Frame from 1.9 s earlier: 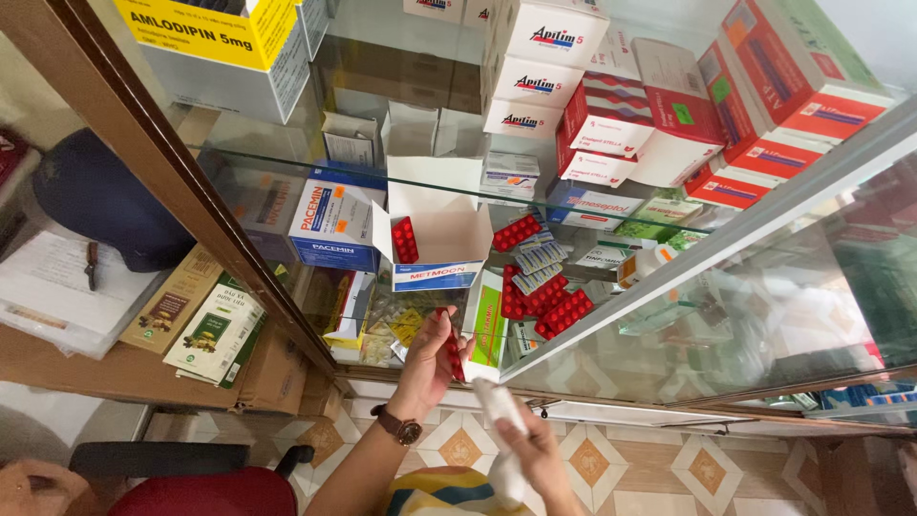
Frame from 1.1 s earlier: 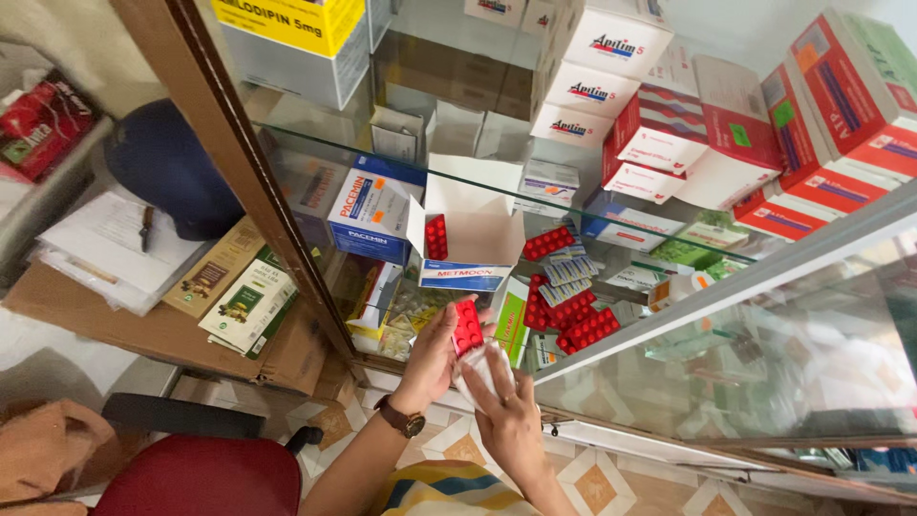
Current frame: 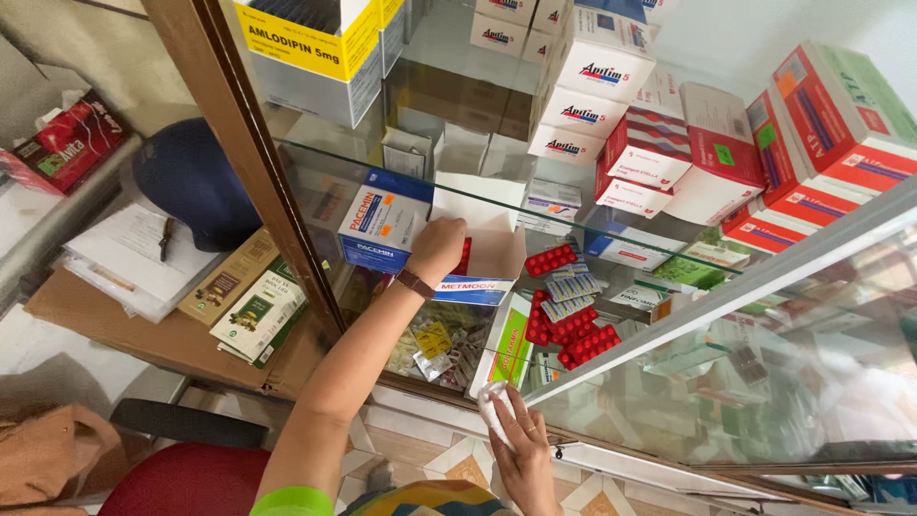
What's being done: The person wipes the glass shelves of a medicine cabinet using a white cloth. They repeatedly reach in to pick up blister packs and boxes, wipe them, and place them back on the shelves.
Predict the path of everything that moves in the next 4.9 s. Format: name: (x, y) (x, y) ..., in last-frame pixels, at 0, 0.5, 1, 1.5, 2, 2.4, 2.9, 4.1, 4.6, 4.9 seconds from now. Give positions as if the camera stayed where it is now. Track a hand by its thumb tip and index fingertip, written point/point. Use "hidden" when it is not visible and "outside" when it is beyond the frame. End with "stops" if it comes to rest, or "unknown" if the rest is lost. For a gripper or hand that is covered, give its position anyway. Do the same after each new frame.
white cloth: (493, 410) (505, 413) (518, 438) (525, 438) (545, 432) (514, 366) (466, 399) (474, 425) (495, 438) (493, 437)
red blister pack: (550, 259) (550, 259) (550, 258) (555, 255) (527, 327) (490, 364) (472, 340) (472, 318) (472, 244) (469, 256)
left hand: (455, 232)/(457, 236) (531, 293)/(541, 284) (568, 291)/(569, 263) (543, 266)/(554, 244) (520, 335)/(523, 309) (481, 367)/(495, 337) (457, 351)/(474, 322) (468, 328)/(469, 288) (467, 234)/(475, 227) (470, 233)/(474, 234)
right hand: (495, 434)/(496, 400) (503, 436)/(507, 402) (516, 458)/(524, 425) (519, 458)/(530, 427) (547, 430)/(565, 400) (507, 388)/(519, 355) (467, 429)/(464, 389) (473, 425)/(480, 388) (493, 432)/(505, 396) (493, 431)/(504, 395)

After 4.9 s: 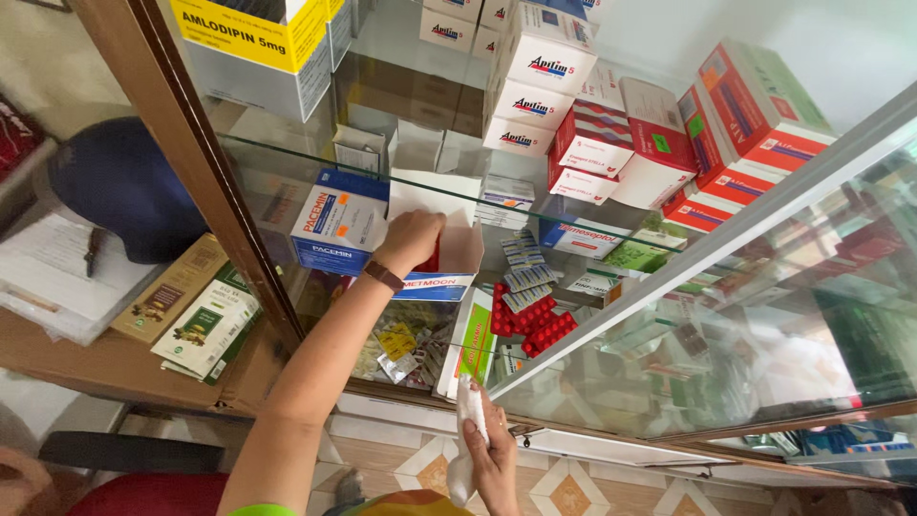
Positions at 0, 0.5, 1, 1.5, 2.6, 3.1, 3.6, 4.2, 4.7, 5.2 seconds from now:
white cloth: (467, 430) (475, 430) (490, 429) (511, 441) (479, 361) (472, 428) (491, 389) (450, 406) (484, 422) (487, 426)
red blister pack: (500, 310) (500, 310) (500, 310) (511, 316) (489, 335) (465, 335) (478, 358) (447, 335) (447, 237) (440, 259)
left hand: (431, 231)/(435, 232) (436, 227)/(435, 232) (519, 302)/(524, 290) (537, 287)/(535, 260) (451, 346)/(489, 336) (451, 332)/(472, 310) (465, 348)/(489, 330) (431, 325)/(460, 339) (445, 245)/(439, 218) (442, 237)/(446, 240)
right hand: (466, 424)/(475, 388) (475, 423)/(485, 388) (491, 421)/(501, 389) (513, 437)/(526, 409) (475, 378)/(481, 345) (466, 428)/(467, 394) (501, 376)/(504, 351) (446, 411)/(447, 377) (485, 410)/(491, 378) (486, 415)/(493, 384)

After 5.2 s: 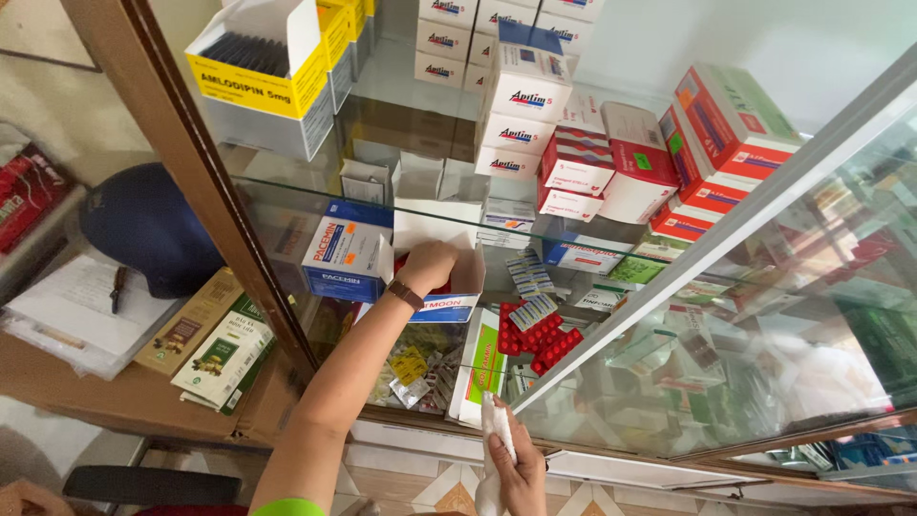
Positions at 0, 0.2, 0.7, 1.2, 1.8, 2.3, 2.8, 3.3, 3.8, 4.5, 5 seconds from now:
white cloth: (494, 447) (493, 448) (508, 451) (507, 449) (517, 408) (482, 391) (513, 453) (500, 412) (471, 443) (498, 449) (501, 454)
red blister pack with silver back: (532, 311) (532, 311) (532, 307) (521, 305) (496, 377) (484, 359) (463, 364) (491, 388) (462, 345) (442, 285) (442, 280)
left hand: (445, 261)/(449, 263) (449, 251)/(451, 250) (542, 327)/(546, 307) (527, 313)/(532, 297) (480, 383)/(494, 348) (455, 371)/(495, 359) (463, 364)/(470, 341) (482, 393)/(500, 368) (451, 345)/(463, 316) (456, 257)/(464, 255) (455, 251)/(463, 251)
right hand: (493, 436)/(499, 404) (492, 438)/(500, 406) (508, 442)/(516, 412) (506, 443)/(515, 413) (520, 406)/(532, 374) (477, 411)/(481, 377) (522, 434)/(518, 412) (501, 406)/(513, 377) (469, 445)/(470, 411) (494, 440)/(505, 407) (497, 444)/(507, 412)

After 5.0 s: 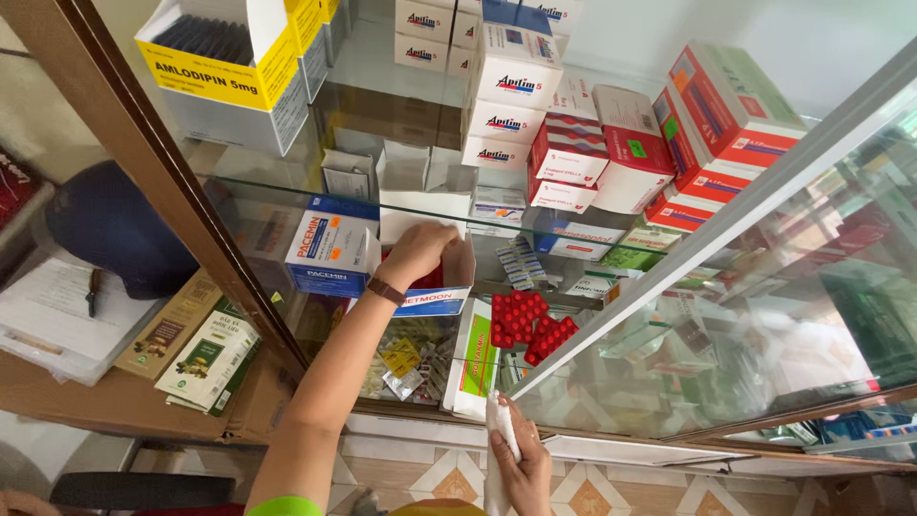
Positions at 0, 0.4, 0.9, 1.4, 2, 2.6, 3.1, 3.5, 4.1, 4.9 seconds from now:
white cloth: (499, 444) (505, 435) (515, 444) (525, 412) (471, 398) (500, 421) (476, 381) (456, 413) (478, 431) (486, 432)
red blister pack: (526, 310) (526, 310) (523, 303) (508, 326) (473, 348) (453, 352) (463, 366) (445, 343) (438, 264) (448, 269)
left hand: (444, 241)/(451, 241) (513, 310)/(517, 301) (526, 322)/(522, 291) (490, 342)/(500, 316) (447, 361)/(482, 344) (458, 356)/(449, 317) (444, 366)/(477, 350) (434, 342)/(447, 312) (429, 257)/(426, 239) (447, 245)/(453, 235)
right hand: (494, 434)/(504, 402) (503, 427)/(512, 397) (514, 434)/(524, 406) (529, 406)/(537, 380) (464, 404)/(473, 370) (505, 415)/(510, 384) (468, 407)/(463, 370) (458, 436)/(451, 398) (476, 434)/(479, 401) (481, 435)/(489, 402)

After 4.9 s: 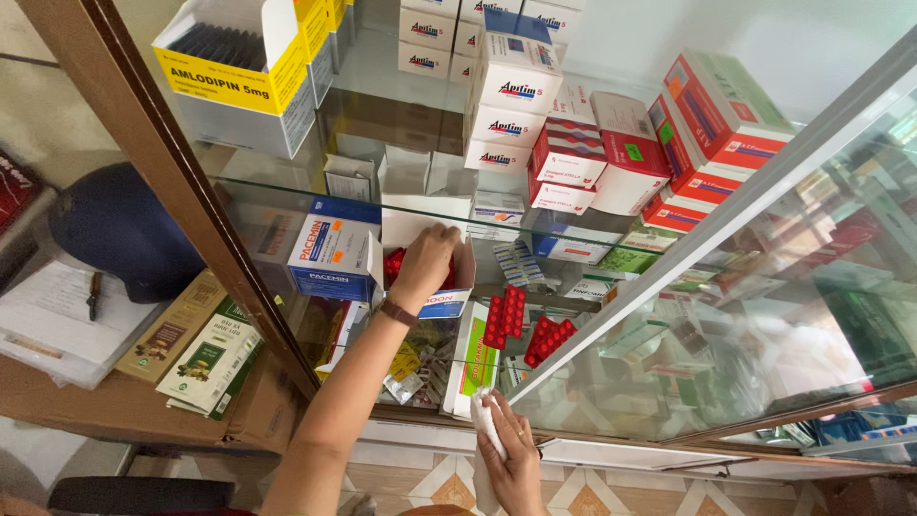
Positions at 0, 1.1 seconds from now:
white cloth: (486, 430) (509, 442)
left hand: (448, 245)/(454, 235) (508, 308)/(498, 290)
right hand: (481, 433)/(489, 400) (507, 432)/(521, 400)

